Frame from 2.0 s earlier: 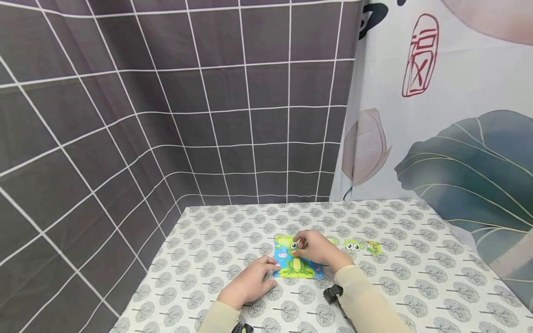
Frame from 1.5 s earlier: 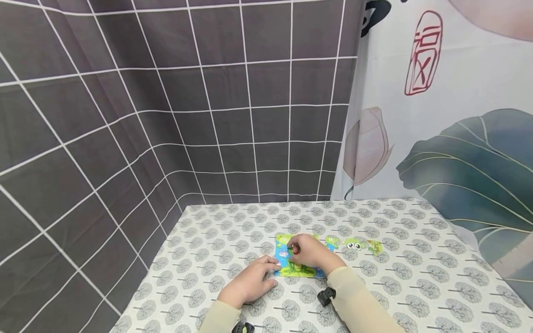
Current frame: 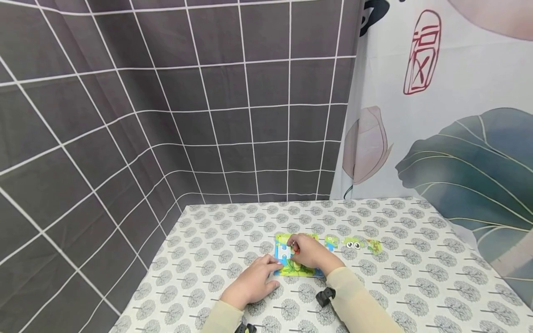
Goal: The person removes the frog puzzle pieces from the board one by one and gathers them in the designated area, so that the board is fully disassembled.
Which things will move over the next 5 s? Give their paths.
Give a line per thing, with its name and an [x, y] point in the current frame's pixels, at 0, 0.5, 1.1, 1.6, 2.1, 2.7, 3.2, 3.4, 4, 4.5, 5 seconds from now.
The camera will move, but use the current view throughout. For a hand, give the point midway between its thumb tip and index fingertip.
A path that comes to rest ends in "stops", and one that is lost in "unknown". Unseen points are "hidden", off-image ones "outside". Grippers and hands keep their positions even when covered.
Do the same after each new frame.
blue puzzle piece with pink lotus: [285, 252] [285, 252] [286, 251] [284, 251] [284, 250] [296, 248] [310, 252] [314, 252] [326, 255] [331, 259] [331, 258]
right hand: [292, 255] [293, 251] [293, 251] [293, 250] [294, 249] [308, 248] [322, 251] [326, 253] [337, 258] [343, 259] [344, 260]

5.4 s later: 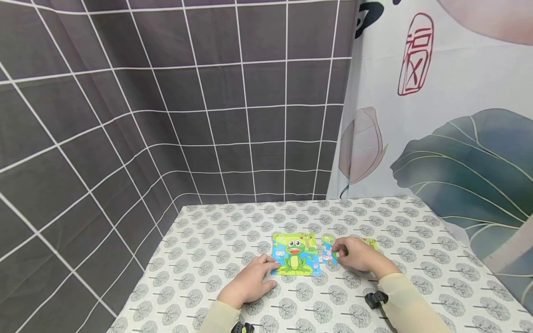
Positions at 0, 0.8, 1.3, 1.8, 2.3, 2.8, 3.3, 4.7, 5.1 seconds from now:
frog mouth puzzle piece: [294, 253] [294, 253] [294, 253] [294, 253] [294, 253] [294, 252] [294, 251] [298, 251] [307, 253]
left hand: [283, 276] [284, 275] [286, 273] [292, 278] [293, 279] stops
right hand: [340, 259] [330, 253] [310, 253] [300, 253] [300, 255] [300, 255] [301, 254] [307, 248] [315, 250]

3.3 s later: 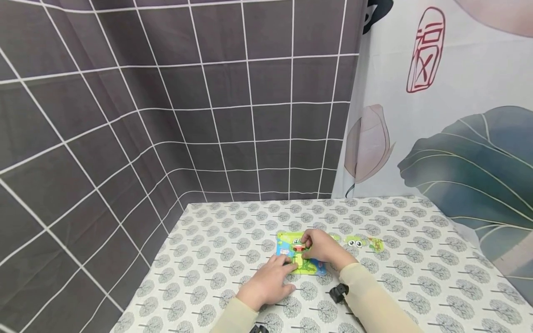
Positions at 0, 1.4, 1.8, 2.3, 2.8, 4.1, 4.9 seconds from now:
frog mouth puzzle piece: [299, 250] [303, 250] [312, 252] [326, 254] [344, 258] [358, 259] [358, 259]
right hand: [306, 253] [311, 247] [320, 250] [335, 253] [353, 259] [368, 259] [367, 258]

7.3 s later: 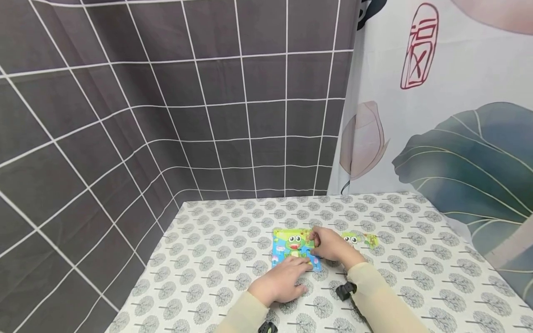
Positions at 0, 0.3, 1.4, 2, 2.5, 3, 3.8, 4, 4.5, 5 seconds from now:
green and blue puzzle piece: [309, 250] [309, 249] [309, 247] [314, 245] [330, 245] [341, 248] [359, 250] [363, 251] [377, 254] [377, 255]
right hand: [314, 249] [315, 245] [316, 240] [324, 239] [338, 241] [350, 244] [370, 246] [375, 247] [387, 250] [389, 253]

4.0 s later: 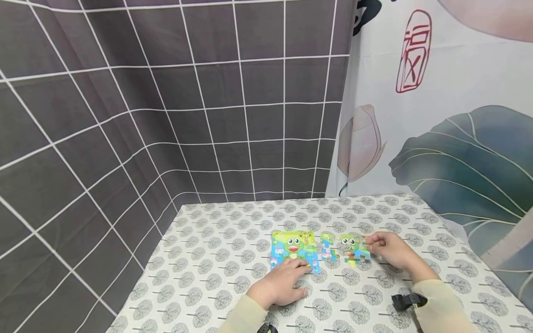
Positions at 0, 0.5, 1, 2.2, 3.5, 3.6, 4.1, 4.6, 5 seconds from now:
green and blue puzzle piece: [361, 253] [375, 255] [375, 256] [375, 256] hidden hidden [375, 256] stops
left hand: [314, 282] [314, 282] [314, 282] [314, 283] [283, 261] [281, 260] stops
right hand: [373, 248] [385, 251] [387, 254] [385, 253] [349, 245] [343, 244] [309, 251] [294, 257] [292, 262]

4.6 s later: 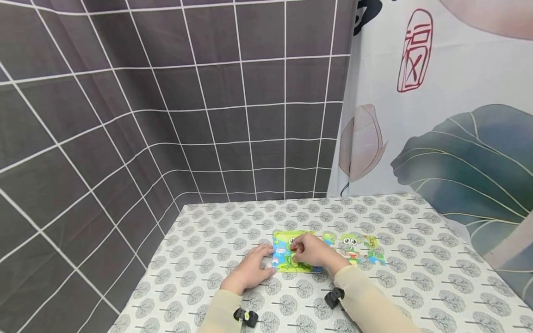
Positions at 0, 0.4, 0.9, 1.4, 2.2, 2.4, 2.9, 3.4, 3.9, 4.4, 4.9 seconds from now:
frog leg corner puzzle piece: [281, 263] [281, 263] [281, 263] [282, 262] [282, 262] [282, 262] [281, 260] [281, 259] [282, 258] [283, 259] [293, 258]

